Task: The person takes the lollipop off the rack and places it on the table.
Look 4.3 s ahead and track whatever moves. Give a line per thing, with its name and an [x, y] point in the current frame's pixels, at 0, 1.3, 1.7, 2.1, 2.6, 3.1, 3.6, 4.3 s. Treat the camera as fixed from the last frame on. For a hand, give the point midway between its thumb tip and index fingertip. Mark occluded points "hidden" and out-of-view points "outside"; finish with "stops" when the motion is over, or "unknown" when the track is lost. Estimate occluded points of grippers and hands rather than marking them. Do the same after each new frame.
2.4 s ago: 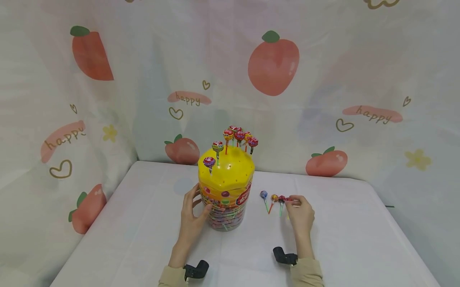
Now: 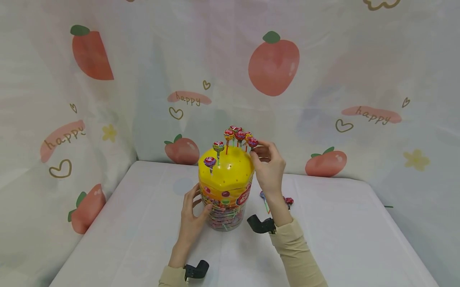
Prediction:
dark red lollipop with yellow stick: [253, 143] [268, 152] [276, 169] [278, 178] [285, 185] [297, 190] [299, 196] [300, 199]
right hand: [261, 146] [275, 154] [283, 171] [285, 181] [293, 187] [305, 194] [307, 199] [309, 202]

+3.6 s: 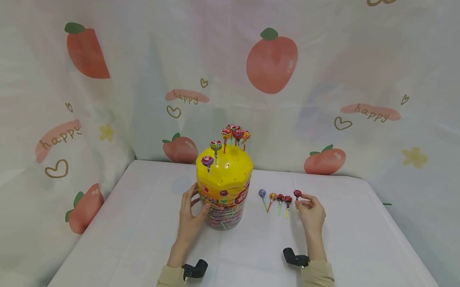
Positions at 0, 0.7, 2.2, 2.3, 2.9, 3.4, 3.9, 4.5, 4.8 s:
right hand: [306, 197] [308, 201] [312, 202] [312, 200] [300, 190] [286, 181] [258, 176] [227, 170] [221, 166]

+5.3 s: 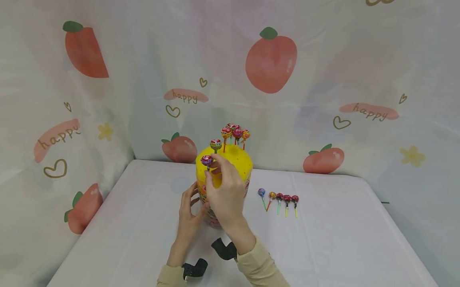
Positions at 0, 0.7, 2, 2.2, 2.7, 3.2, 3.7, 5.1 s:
purple lollipop: [207, 161] [208, 158] [251, 178] [259, 184] [275, 183] [293, 184] [305, 192] [304, 199]
right hand: [217, 164] [218, 160] [260, 179] [268, 183] [284, 184] [302, 186] [314, 193] [315, 200]

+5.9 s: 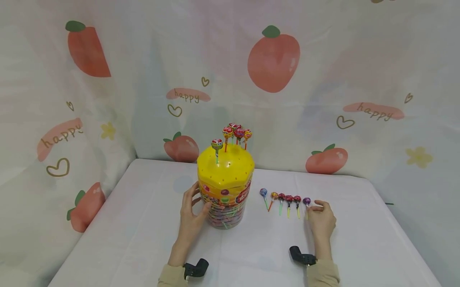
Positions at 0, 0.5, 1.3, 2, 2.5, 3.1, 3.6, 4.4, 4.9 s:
green lollipop: [217, 145] [217, 145] [217, 145] [217, 145] [217, 145] [217, 145] [217, 145] [216, 140] [226, 148]
right hand: [320, 204] [318, 195] [302, 182] [272, 167] [251, 159] [230, 149] [226, 147] [226, 142] [235, 150]

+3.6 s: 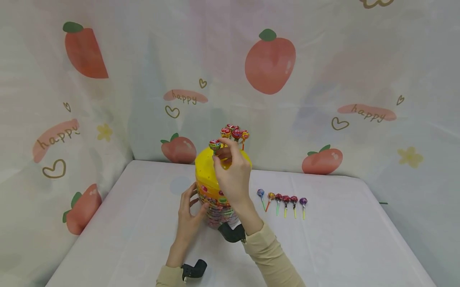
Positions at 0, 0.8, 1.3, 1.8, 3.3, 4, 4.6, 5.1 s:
green lollipop: [215, 146] [214, 141] [224, 148] [245, 171] [265, 203] [264, 211] stops
right hand: [224, 147] [224, 143] [233, 150] [253, 174] [274, 205] [275, 213] stops

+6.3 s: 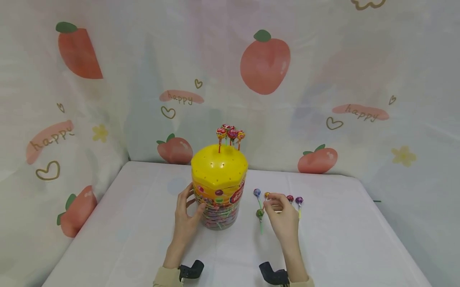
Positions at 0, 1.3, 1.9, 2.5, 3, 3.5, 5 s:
pink lollipop: [232, 134] [232, 134] [233, 134] [234, 132] [240, 136] [250, 149] [271, 202]
right hand: [275, 199] [249, 147] [243, 139] [244, 137] [249, 139] [259, 154] [279, 207]

